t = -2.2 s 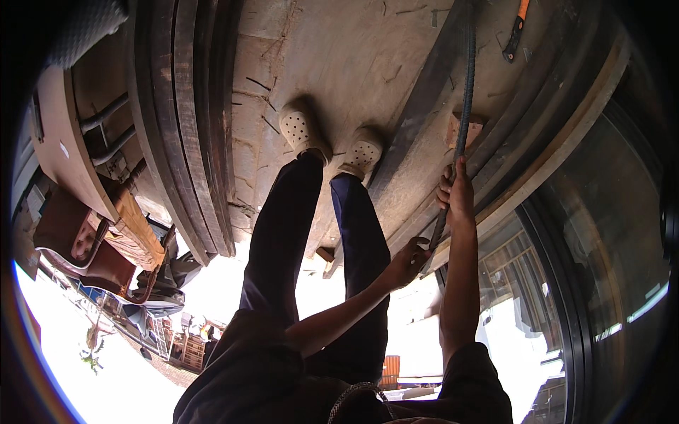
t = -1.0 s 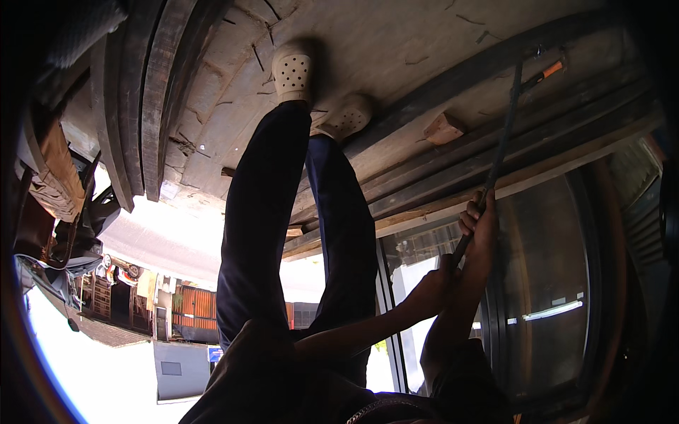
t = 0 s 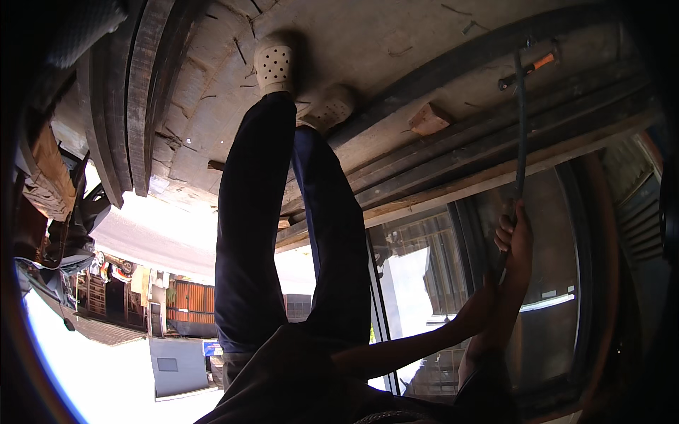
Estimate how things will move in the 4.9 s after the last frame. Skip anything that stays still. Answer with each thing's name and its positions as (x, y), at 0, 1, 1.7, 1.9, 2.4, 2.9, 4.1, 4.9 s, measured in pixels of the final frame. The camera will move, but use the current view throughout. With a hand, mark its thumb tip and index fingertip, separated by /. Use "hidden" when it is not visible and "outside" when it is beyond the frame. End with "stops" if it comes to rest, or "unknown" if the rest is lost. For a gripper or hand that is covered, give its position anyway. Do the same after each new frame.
long steel rebar crowbar: (522, 167) (535, 171) (501, 152) (482, 144) (471, 151) (392, 85) (463, 151) (461, 167)
left hand: (495, 297)/(491, 280) (521, 270)/(519, 253) (465, 262)/(457, 257) (440, 240)/(432, 238) (424, 224)/(424, 218) (334, 151)/(329, 149) (387, 262)/(373, 254) (402, 305)/(393, 286)
right hand: (524, 200)/(507, 204) (538, 205)/(524, 212) (500, 180)/(479, 192) (477, 167)/(457, 180) (454, 185)/(435, 196) (368, 119)/(353, 119) (434, 192)/(417, 205) (435, 211)/(418, 223)

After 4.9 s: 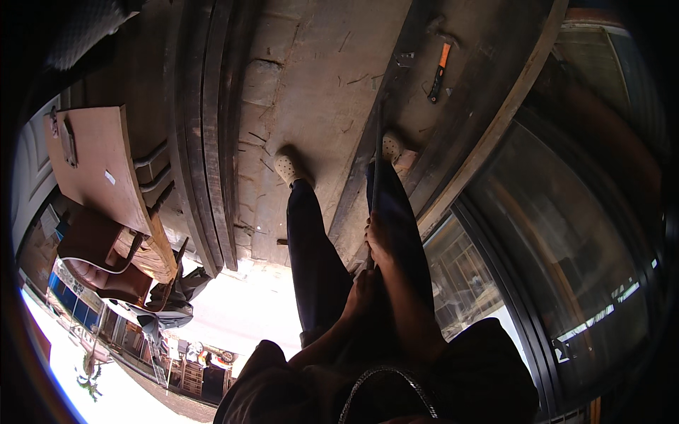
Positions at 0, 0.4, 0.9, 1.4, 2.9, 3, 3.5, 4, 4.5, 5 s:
long steel rebar crowbar: (377, 178) (409, 161) (421, 155) (418, 154) (386, 143) (386, 141) (398, 143) (405, 141) (427, 122) (406, 141)
left hand: (371, 282)/(368, 272) (405, 244)/(405, 247) (424, 231)/(428, 241) (422, 231)/(424, 243) (392, 233)/(395, 236) (396, 236)/(400, 238) (422, 249)/(420, 244) (429, 253)/(430, 248) (472, 245)/(470, 232) (414, 239)/(416, 238)
right hand: (374, 212)/(367, 224) (405, 181)/(398, 189) (417, 166)/(412, 178) (412, 167)/(409, 176) (398, 160)/(403, 160) (400, 157)/(406, 158) (407, 159)/(413, 159) (410, 156)/(418, 158) (441, 139)/(440, 156) (403, 162)/(412, 164)

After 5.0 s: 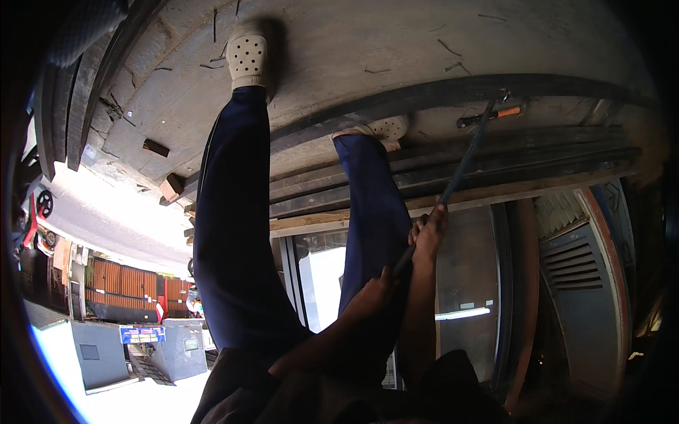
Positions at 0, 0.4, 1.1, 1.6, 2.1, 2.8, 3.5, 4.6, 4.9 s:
long steel rebar crowbar: (457, 178) (431, 169) (419, 161) (429, 180) (445, 184) (444, 174) (392, 128) (459, 165) (484, 215)
left hand: (395, 282)/(387, 272) (369, 260)/(359, 250) (349, 235)/(337, 233) (370, 269)/(359, 269) (397, 286)/(385, 284) (391, 267)/(378, 260) (313, 164)/(308, 162) (400, 254)/(386, 258) (450, 305)/(443, 317)
right hand: (446, 204)/(435, 196) (413, 188)/(407, 185) (402, 178)/(382, 185) (419, 201)/(400, 208) (448, 205)/(429, 213) (440, 190)/(421, 200) (374, 124)/(361, 131) (456, 160)/(442, 162) (481, 187)/(474, 181)

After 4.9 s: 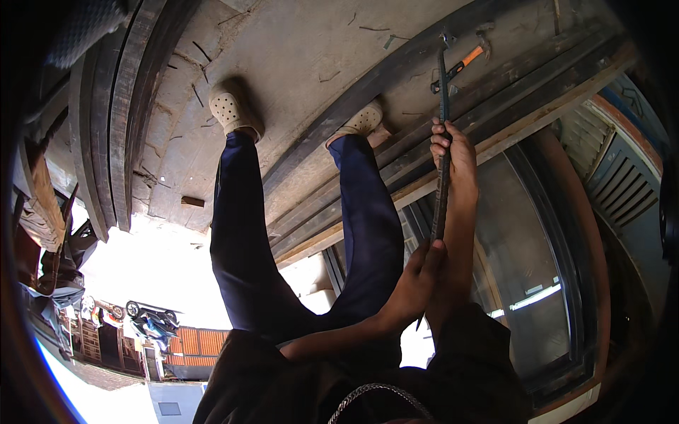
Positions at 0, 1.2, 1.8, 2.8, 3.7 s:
long steel rebar crowbar: (445, 143) (438, 155) (462, 139) (474, 142) (407, 148)
left hand: (435, 244)/(440, 264) (434, 259)/(438, 262) (460, 237)/(460, 239) (477, 242)/(477, 246) (381, 243)/(375, 237)
right hand: (444, 124)/(434, 121) (429, 143)/(424, 147) (448, 124)/(444, 125) (464, 124)/(456, 121) (385, 185)/(377, 185)

